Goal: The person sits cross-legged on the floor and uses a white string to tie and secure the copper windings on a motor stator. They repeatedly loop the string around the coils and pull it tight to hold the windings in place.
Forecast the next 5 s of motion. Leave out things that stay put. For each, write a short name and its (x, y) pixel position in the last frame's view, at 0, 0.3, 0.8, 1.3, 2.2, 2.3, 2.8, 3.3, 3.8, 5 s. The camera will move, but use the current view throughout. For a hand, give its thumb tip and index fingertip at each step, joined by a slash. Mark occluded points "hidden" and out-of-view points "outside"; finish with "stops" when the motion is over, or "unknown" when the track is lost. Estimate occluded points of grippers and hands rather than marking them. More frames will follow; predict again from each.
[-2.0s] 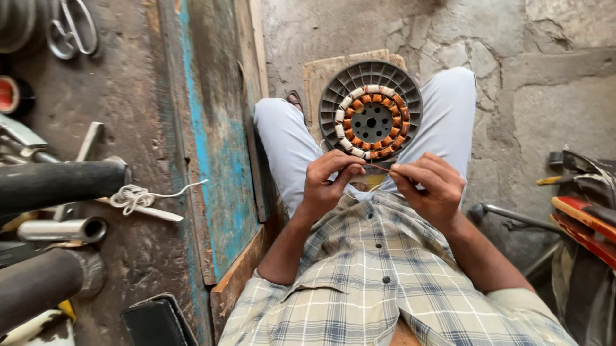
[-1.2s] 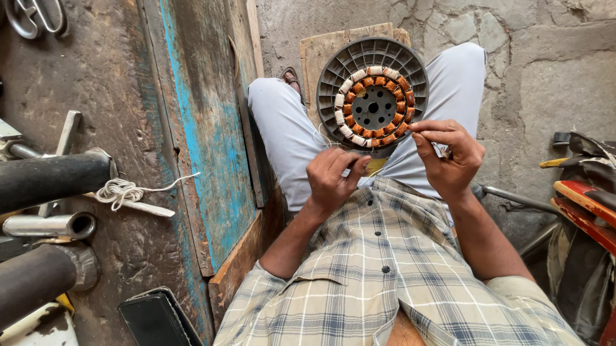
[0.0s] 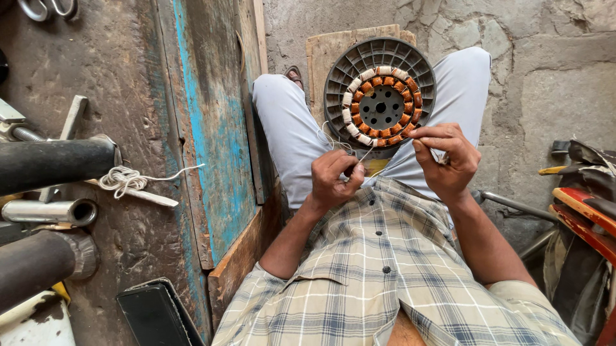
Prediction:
long white lacing string: (367, 155) (360, 147) (363, 145) (390, 134) (398, 155) (391, 151) (408, 137) (437, 140) (443, 136) (401, 125)
left hand: (359, 164)/(356, 167) (349, 151)/(346, 153) (355, 148)/(348, 145) (379, 163)/(374, 154) (373, 184)/(406, 174) (386, 198)/(404, 198) (371, 174)/(376, 177) (373, 179)/(375, 178) (359, 184)/(368, 180) (377, 162)/(379, 144)
right hand: (413, 139)/(424, 142) (401, 126)/(404, 123) (387, 127)/(385, 119) (370, 172)/(382, 162) (430, 203)/(426, 191) (450, 191)/(447, 181) (461, 139)/(467, 119) (530, 108)/(559, 81) (593, 118)/(584, 112) (389, 165)/(395, 161)

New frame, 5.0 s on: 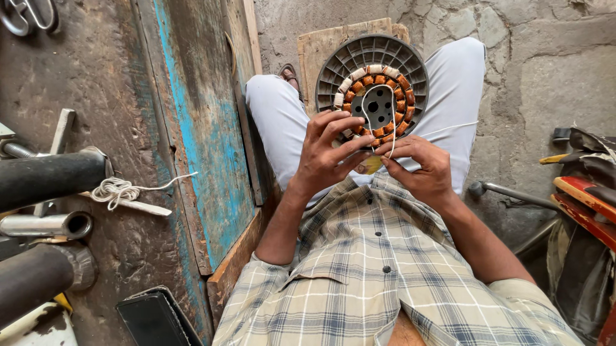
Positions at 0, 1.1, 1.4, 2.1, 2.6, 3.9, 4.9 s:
long white lacing string: (393, 120) (388, 116) (380, 116) (415, 148) (386, 151) (370, 158) (412, 168)
left hand: (370, 157)/(371, 140) (374, 150)/(370, 144) (371, 146)/(377, 145) (382, 154)/(378, 142) (375, 152)/(374, 141) (371, 148)/(369, 136) (383, 186)/(386, 170)
right hand: (383, 161)/(388, 156) (377, 139)/(383, 136) (382, 134)/(389, 130) (489, 153)/(480, 161) (388, 166)/(390, 155) (372, 204)/(377, 196) (450, 170)/(450, 164)

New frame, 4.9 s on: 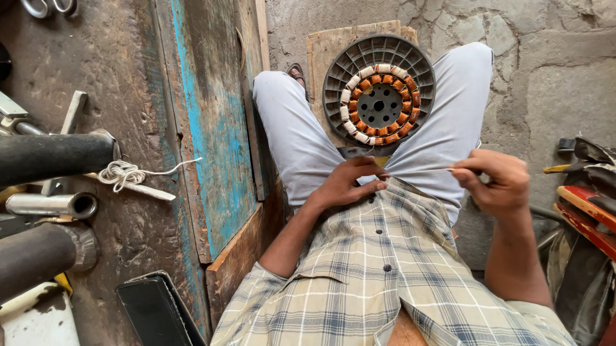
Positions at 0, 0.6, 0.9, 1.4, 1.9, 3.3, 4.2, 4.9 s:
long white lacing string: (416, 171) (389, 144) (385, 168) (385, 162) (395, 143) (364, 147) (442, 143) (457, 150)
left hand: (386, 188)/(390, 173) (289, 136)/(279, 126) (382, 194)/(384, 173) (381, 183)/(380, 157) (377, 165)/(365, 135) (381, 188)/(391, 181) (385, 191)/(396, 184) (367, 188)/(372, 182)
right hand: (453, 174)/(454, 168) (462, 151)/(469, 148) (393, 182)/(401, 173) (393, 181)/(402, 172) (405, 168)/(409, 159) (403, 179)/(377, 160) (411, 184)/(388, 163) (598, 101)/(593, 93)

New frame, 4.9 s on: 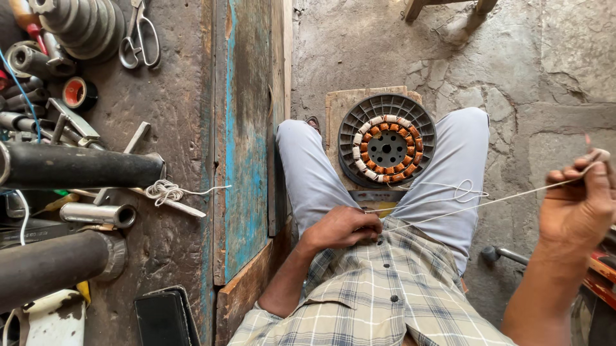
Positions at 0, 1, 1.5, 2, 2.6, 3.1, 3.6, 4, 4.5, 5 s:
long white lacing string: (462, 206) (397, 219) (441, 222) (413, 271) (396, 281) (395, 283) (413, 278) (415, 280) (402, 288) (410, 285)
left hand: (374, 236)/(378, 230) (385, 255)/(394, 248) (353, 239)/(357, 232) (329, 221)/(328, 208) (393, 233)/(393, 217) (389, 212)/(388, 202) (373, 194)/(371, 187) (385, 203)/(384, 196) (384, 203)/(380, 199) (407, 206)/(403, 206)
right hand: (593, 170)/(587, 163) (408, 240)/(387, 221) unknown

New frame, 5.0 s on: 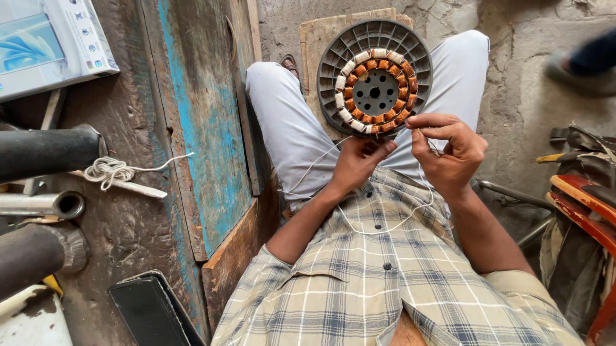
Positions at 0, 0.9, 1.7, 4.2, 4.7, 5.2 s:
long white lacing string: (398, 225) (391, 231) (389, 235) (437, 127) (456, 147) (367, 136)
left hand: (394, 146)/(390, 147) (344, 138)/(341, 145) (337, 137)/(335, 132) (363, 155)/(376, 154) (353, 151)/(367, 150) (338, 135)/(354, 124)
right hand: (413, 128)/(424, 131) (406, 128)/(417, 133) (406, 132)/(414, 134) (517, 92)/(534, 68) (577, 83)/(587, 77) (372, 153)/(368, 145)

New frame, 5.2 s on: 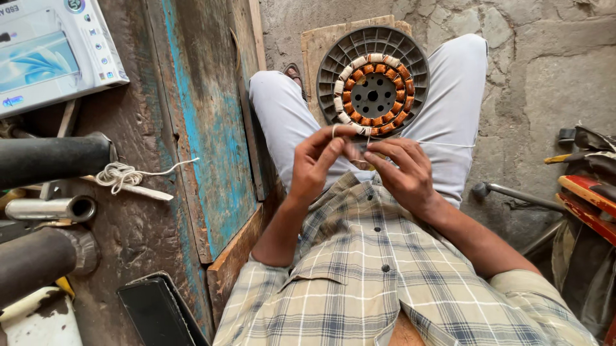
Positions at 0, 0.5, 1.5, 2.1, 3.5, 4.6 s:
long white lacing string: (368, 142) (375, 126) (374, 134) (376, 116) (474, 133) (377, 159)
left hand: (339, 141)/(354, 131) (363, 144)/(363, 132) (377, 153)/(372, 145) (382, 149)/(376, 139) (389, 152)/(379, 136) (370, 139)/(371, 131)
right hand: (373, 158)/(369, 151) (397, 148)/(399, 146) (384, 168)/(388, 168) (388, 119)/(391, 118) (573, 127)/(608, 112) (414, 177)/(401, 196)

